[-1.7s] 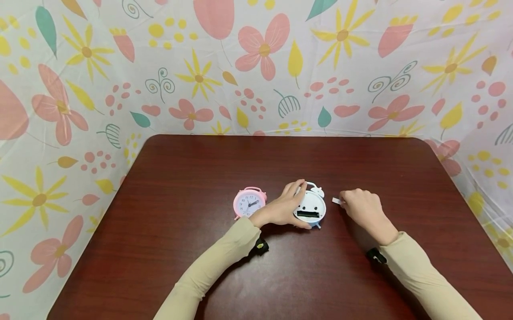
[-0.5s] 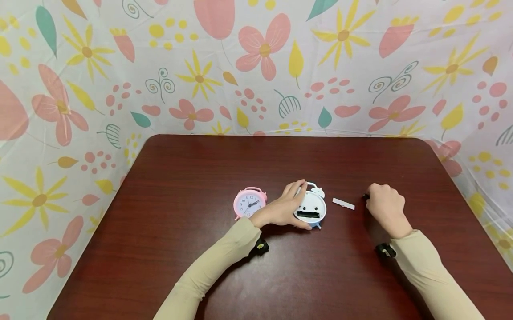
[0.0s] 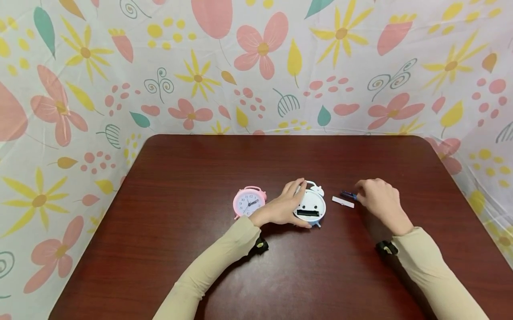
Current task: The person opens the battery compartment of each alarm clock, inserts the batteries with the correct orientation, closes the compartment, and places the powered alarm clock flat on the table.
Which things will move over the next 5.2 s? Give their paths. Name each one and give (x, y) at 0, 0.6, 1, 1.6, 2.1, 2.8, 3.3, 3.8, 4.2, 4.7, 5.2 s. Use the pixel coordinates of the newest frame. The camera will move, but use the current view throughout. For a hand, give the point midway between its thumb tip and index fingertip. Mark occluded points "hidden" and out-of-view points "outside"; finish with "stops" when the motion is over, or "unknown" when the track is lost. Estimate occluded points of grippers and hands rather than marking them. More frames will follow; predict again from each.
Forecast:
dark blue battery: (350, 196) (344, 217) (340, 215) (337, 190) (327, 188) (314, 203) (314, 206) (314, 209) (312, 211) (310, 212) (307, 212)
right hand: (368, 191) (348, 212) (349, 216) (342, 192) (331, 190) (322, 203) (321, 209) (324, 212) stops

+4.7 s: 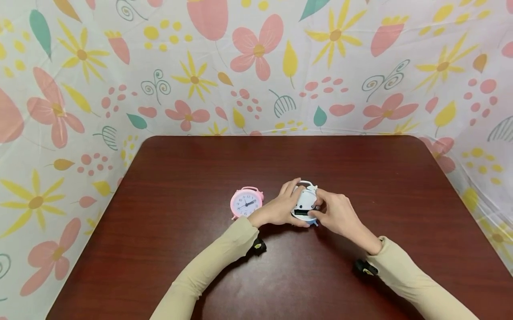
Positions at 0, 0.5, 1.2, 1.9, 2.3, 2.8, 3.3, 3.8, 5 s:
right hand: (323, 211) (321, 209) (321, 214) (325, 208) (321, 198) stops

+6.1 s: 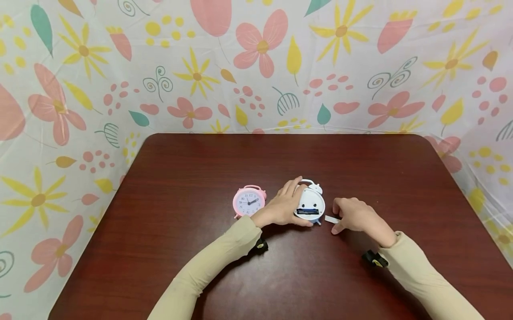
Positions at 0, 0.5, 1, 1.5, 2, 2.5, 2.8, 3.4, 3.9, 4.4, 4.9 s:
white battery cover: (333, 220) (331, 217) (338, 212) (335, 202) (322, 204) (306, 211) stops
right hand: (343, 224) (342, 221) (346, 211) (343, 199) (329, 204) (320, 215) (320, 214) (317, 214) (316, 206) (315, 194) (315, 196)

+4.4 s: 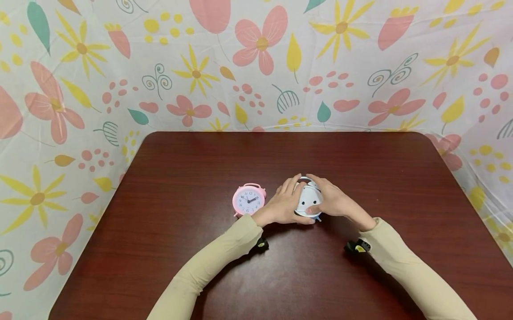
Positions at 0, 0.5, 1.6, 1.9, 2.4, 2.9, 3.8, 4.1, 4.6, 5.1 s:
blue alarm clock with white back: (309, 201) (308, 200) (308, 199) (308, 200) (309, 201) (310, 201) (310, 197) (309, 195) (310, 190) (312, 186)
right hand: (315, 193) (315, 194) (315, 193) (316, 193) (316, 193) (317, 193) (325, 193) (327, 197) (323, 196) (323, 191)

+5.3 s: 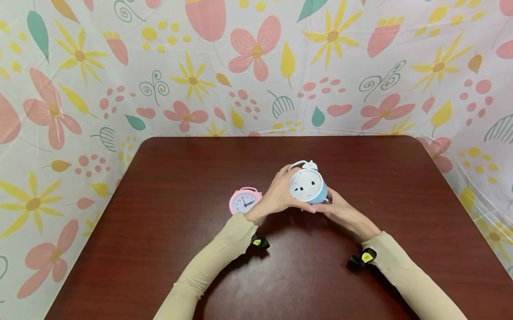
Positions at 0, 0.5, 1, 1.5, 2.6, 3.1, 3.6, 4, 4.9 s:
blue alarm clock with white back: (309, 186) (310, 184) (312, 184) (311, 187) (307, 197) stops
left hand: (318, 190) (319, 187) (315, 184) (313, 179) (316, 196) stops

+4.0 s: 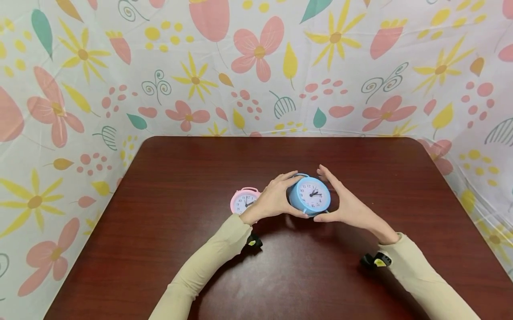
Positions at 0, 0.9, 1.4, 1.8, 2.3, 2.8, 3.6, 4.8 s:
right hand: (326, 192) (324, 196) (322, 198) (321, 200) (318, 201) stops

